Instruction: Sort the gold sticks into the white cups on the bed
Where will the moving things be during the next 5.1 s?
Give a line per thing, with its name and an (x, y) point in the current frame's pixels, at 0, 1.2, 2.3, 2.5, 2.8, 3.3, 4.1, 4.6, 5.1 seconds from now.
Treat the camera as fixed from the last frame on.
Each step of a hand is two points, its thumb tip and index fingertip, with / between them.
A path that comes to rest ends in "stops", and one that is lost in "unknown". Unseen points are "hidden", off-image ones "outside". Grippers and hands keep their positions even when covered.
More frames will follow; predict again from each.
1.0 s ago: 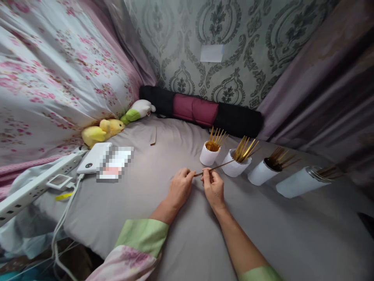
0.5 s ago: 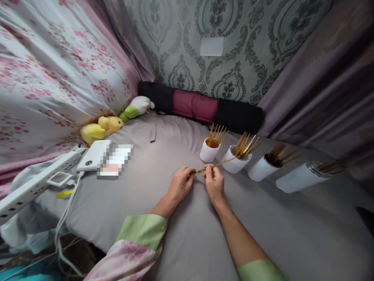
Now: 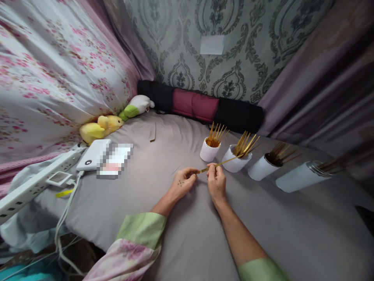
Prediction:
thin gold stick: (216, 165) (215, 166) (215, 168) (216, 168) (216, 167) (218, 166) (221, 163) (233, 152) (242, 141)
left hand: (196, 176)/(200, 172) (198, 175)/(201, 174) (198, 176)/(200, 175) (198, 175)/(200, 175) (198, 176)/(200, 175) (197, 174)/(199, 173) (195, 171)/(197, 171) (189, 167)/(192, 167) (188, 167)/(192, 167)
right hand: (212, 166)/(208, 166) (212, 168)/(207, 168) (230, 162)/(222, 161) unknown

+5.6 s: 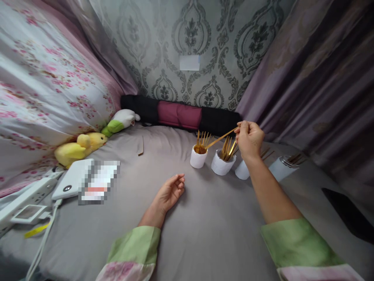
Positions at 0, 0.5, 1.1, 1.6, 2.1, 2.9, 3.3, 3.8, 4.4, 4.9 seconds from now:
thin gold stick: (222, 137) (214, 136) (207, 139) (204, 140) (203, 140) (203, 142) hidden hidden hidden hidden
right hand: (245, 120)/(239, 124) (229, 119)/(224, 122) (217, 120)/(213, 124) (211, 122)/(207, 126) (208, 124)/(204, 128) (204, 130)/(203, 130) (205, 130)/(204, 130) (206, 130)/(206, 132) (208, 128)/(207, 129) (212, 125)/(211, 127)

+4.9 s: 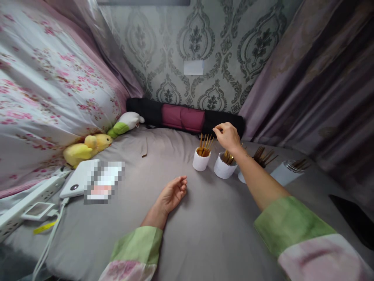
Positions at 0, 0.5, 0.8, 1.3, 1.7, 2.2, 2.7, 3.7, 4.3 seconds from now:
right hand: (215, 129)/(214, 130) (217, 129)/(216, 131) (220, 128)/(218, 131) (226, 131)/(221, 133) (228, 138)/(224, 141) (211, 165)/(207, 170) (205, 173)/(201, 179) stops

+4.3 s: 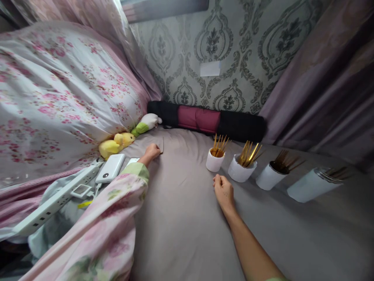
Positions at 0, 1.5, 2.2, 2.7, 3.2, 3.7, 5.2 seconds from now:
thin gold stick: (163, 146) (165, 146) (170, 151) (177, 156) (185, 161) (189, 162) (206, 169)
left hand: (159, 153)/(160, 152) (168, 152)/(167, 152) (174, 158)/(175, 156) (181, 164)/(181, 161) (190, 171)/(191, 168) (196, 177)/(197, 173) (196, 184)/(202, 178)

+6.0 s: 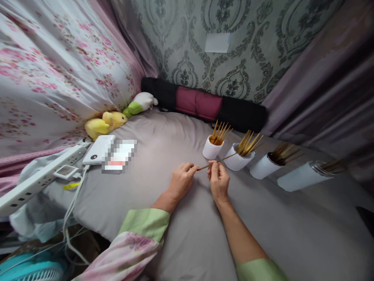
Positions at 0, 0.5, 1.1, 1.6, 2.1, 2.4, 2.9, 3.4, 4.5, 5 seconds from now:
thin gold stick: (217, 162) (220, 161) (222, 163) (218, 164) (219, 162) (219, 163) (218, 165) (221, 163) (244, 128) (234, 126)
left hand: (193, 173)/(200, 168) (195, 172)/(201, 168) (199, 172)/(203, 169) (200, 169)/(204, 170) (202, 174)/(205, 175) (203, 176)/(205, 176) (203, 176)/(205, 177) (203, 176)/(205, 176) (195, 169)/(199, 169) (195, 169)/(199, 168)
right hand: (216, 164)/(209, 163) (216, 163)/(209, 164) (221, 163)/(214, 163) (221, 163)/(214, 164) (220, 163)/(213, 165) (222, 162)/(215, 162) (235, 153)/(227, 154) (242, 149)/(234, 151) (276, 106)/(266, 113) (256, 103)/(250, 110)

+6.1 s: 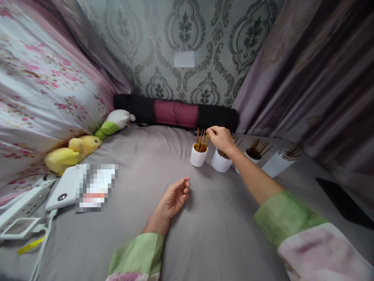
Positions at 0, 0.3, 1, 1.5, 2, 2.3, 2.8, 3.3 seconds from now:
tall white cup of sticks: (278, 163) (278, 163) (278, 163) (278, 163) (278, 163) (284, 167) (275, 150) (265, 137)
left hand: (185, 181)/(189, 179) (185, 181)/(189, 178) (188, 185)/(189, 181) (228, 198)/(229, 195) (245, 204)/(250, 204) (241, 202)/(247, 202) (239, 198)/(245, 198) (237, 193)/(242, 194)
right hand: (210, 130)/(206, 133) (211, 130)/(208, 130) (241, 145)/(234, 147) (296, 166)/(289, 165) (290, 159)/(286, 160) (288, 155)/(289, 160) (279, 138)/(279, 143) (267, 127)/(266, 132)

